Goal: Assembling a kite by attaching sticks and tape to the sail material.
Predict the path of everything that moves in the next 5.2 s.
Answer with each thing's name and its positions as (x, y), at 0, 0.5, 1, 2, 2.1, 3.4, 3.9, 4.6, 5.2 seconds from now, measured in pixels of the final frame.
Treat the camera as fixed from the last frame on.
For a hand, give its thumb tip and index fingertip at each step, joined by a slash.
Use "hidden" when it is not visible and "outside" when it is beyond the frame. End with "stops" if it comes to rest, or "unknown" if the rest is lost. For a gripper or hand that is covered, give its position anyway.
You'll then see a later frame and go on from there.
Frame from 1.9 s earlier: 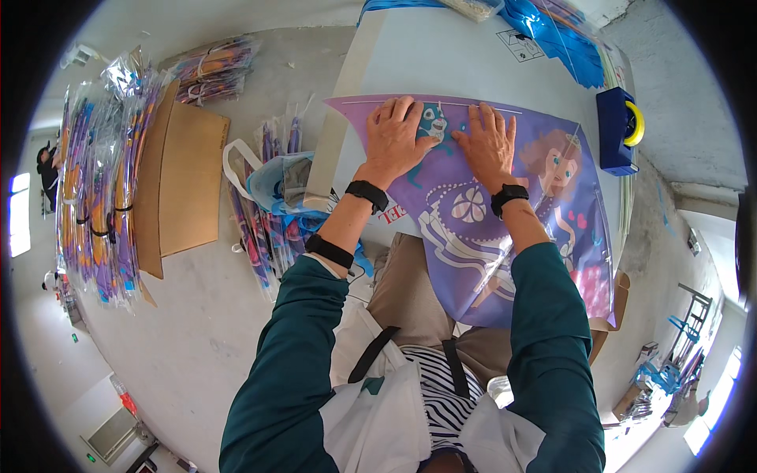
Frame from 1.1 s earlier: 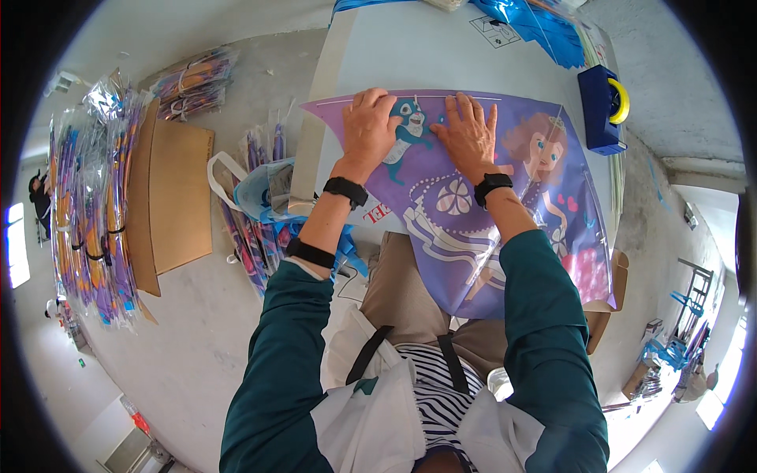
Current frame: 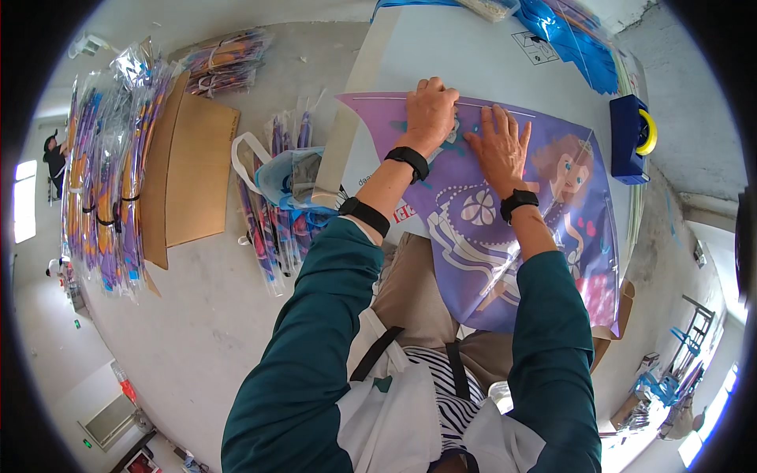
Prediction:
left hand: (453, 105)/(454, 101) (452, 105)/(454, 103) (451, 106)/(452, 106) (450, 106)/(449, 102) (450, 105)/(450, 102) (447, 108)/(445, 106) (449, 105)/(447, 104) (449, 107)/(446, 104) (425, 140)/(423, 134)

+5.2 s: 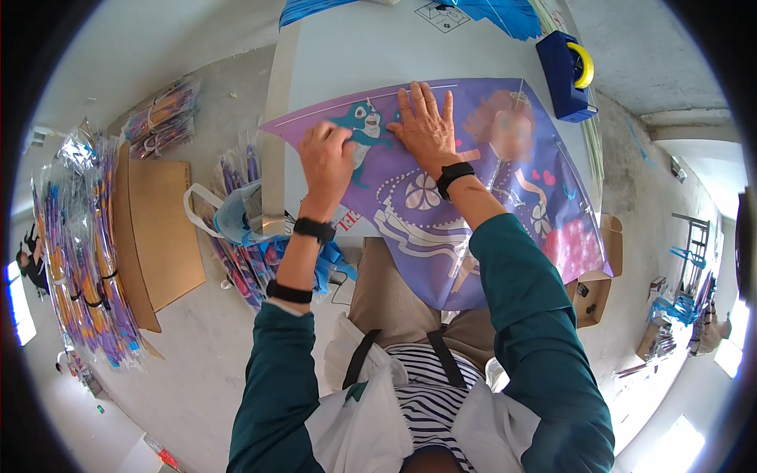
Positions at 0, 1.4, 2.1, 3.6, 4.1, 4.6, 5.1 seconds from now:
left hand: (353, 143)/(349, 138) (373, 134)/(353, 108) (377, 125)/(358, 102) (377, 127)/(358, 100) (372, 127)/(355, 102) (329, 206)/(316, 186) (325, 216)/(313, 199)

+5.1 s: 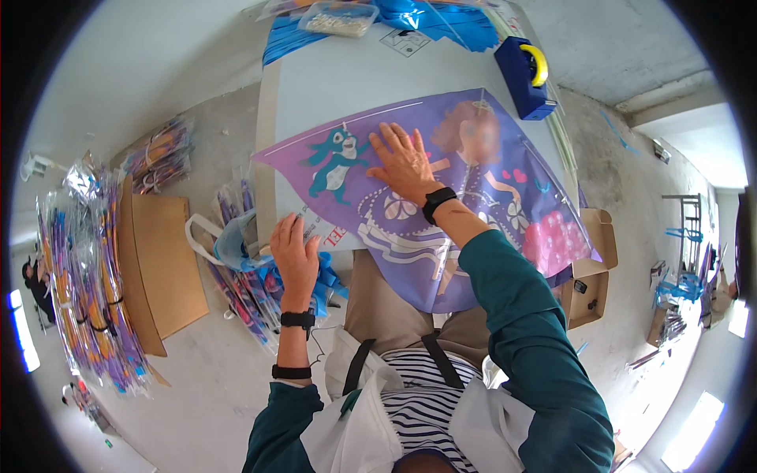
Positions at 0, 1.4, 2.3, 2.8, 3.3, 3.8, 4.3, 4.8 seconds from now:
thin white kite stick: hidden (556, 104) (577, 113) (381, 189) (348, 216) (354, 241) (362, 230) (433, 184)
strip of clear tape: hidden hidden hidden hidden hidden hidden (540, 105) (567, 145)
left hand: (313, 237)/(301, 221) (297, 244)/(292, 226) (296, 247)/(292, 227) (397, 215)/(403, 212) (359, 233)/(362, 236) (363, 252)/(365, 256) (371, 247)/(372, 251) (439, 206)/(440, 211)
right hand: (370, 171)/(373, 134) (562, 120)/(563, 117) (578, 128)/(578, 130) (460, 278)/(460, 278) (525, 180)/(524, 173) (531, 96)/(532, 101) (541, 92)/(540, 98) (578, 177)/(576, 179)

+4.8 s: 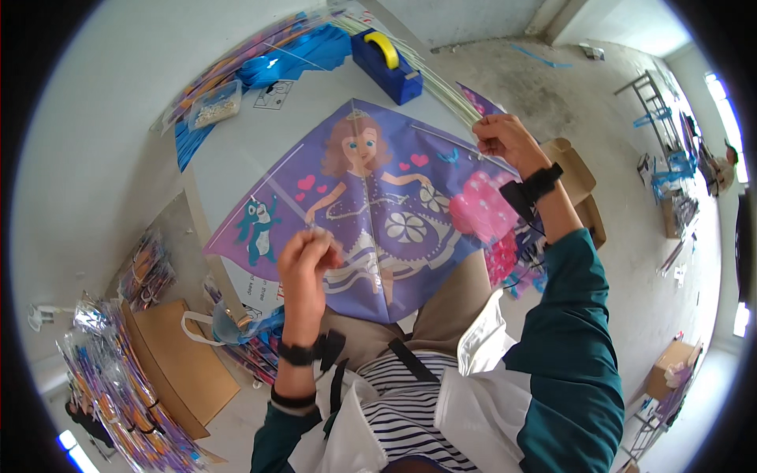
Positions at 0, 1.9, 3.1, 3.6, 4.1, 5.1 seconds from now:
thin white kite stick: (307, 222) (444, 135) (390, 86) (459, 152) stops
strip of clear tape: (447, 103) (472, 158) (492, 158) (491, 160) (489, 163) (483, 161)
left hand: (321, 237)/(326, 241) (449, 145)/(446, 146) (394, 83)/(392, 83) (456, 145)/(453, 146) (462, 146)/(460, 147) (467, 157)/(464, 157)
right hand: (474, 127)/(475, 129) (502, 209)/(501, 208) (532, 213)/(529, 214) (527, 211)/(523, 212) stops

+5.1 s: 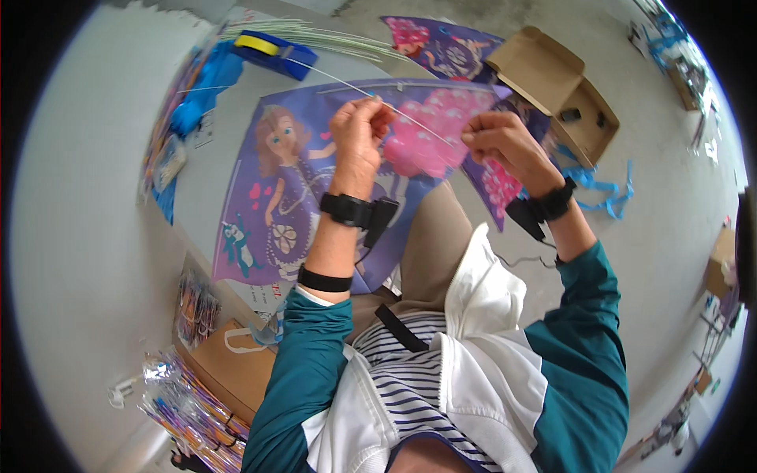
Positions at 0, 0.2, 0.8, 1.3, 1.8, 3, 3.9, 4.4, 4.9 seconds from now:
thin white kite stick: (371, 97) (362, 94) (350, 93) (346, 109) (293, 70) (382, 106) (254, 114) (243, 120) (243, 120)
left hand: (376, 99)/(375, 101) (378, 97)/(376, 99) (375, 97)/(371, 98) (359, 110)/(358, 113) (281, 63)/(281, 64) (392, 110)/(391, 112) (235, 113)/(238, 114) (253, 97)/(257, 96) (296, 57)/(301, 60)
right hand: (466, 136)/(466, 139) (465, 136)/(464, 138) (460, 135)/(459, 137) (466, 136)/(466, 141) (474, 132)/(474, 136) (477, 131)/(475, 131) (483, 136)/(482, 134) stops

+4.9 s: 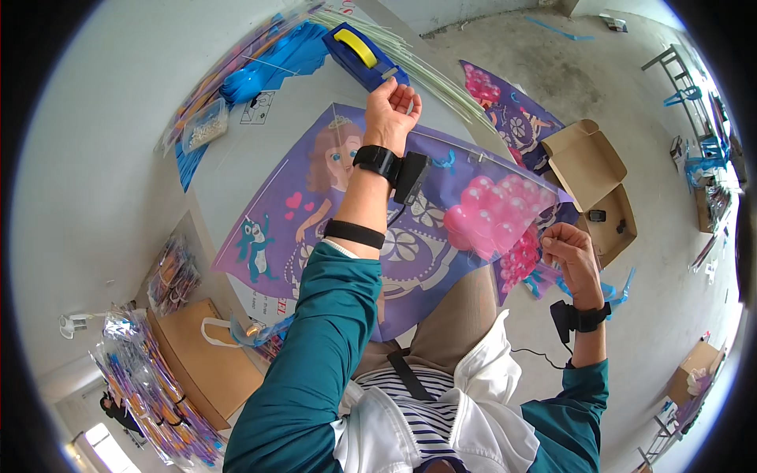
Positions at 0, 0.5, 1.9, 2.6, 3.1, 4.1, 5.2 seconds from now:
strip of clear tape: (477, 160) (479, 170) (197, 301) (221, 234) (244, 214) (252, 214) (256, 210)
left hand: (392, 79)/(395, 84) (400, 93)/(400, 94) (162, 346)/(158, 343) (188, 295)/(187, 293) (210, 270)/(209, 270) (216, 264)/(214, 266) (219, 262)/(218, 263)
right hand: (547, 240)/(544, 239) (546, 249)/(545, 249) (274, 183)/(266, 179) (273, 140)/(271, 136) (296, 141)/(298, 133) (306, 147)/(306, 139) (308, 149)/(308, 141)

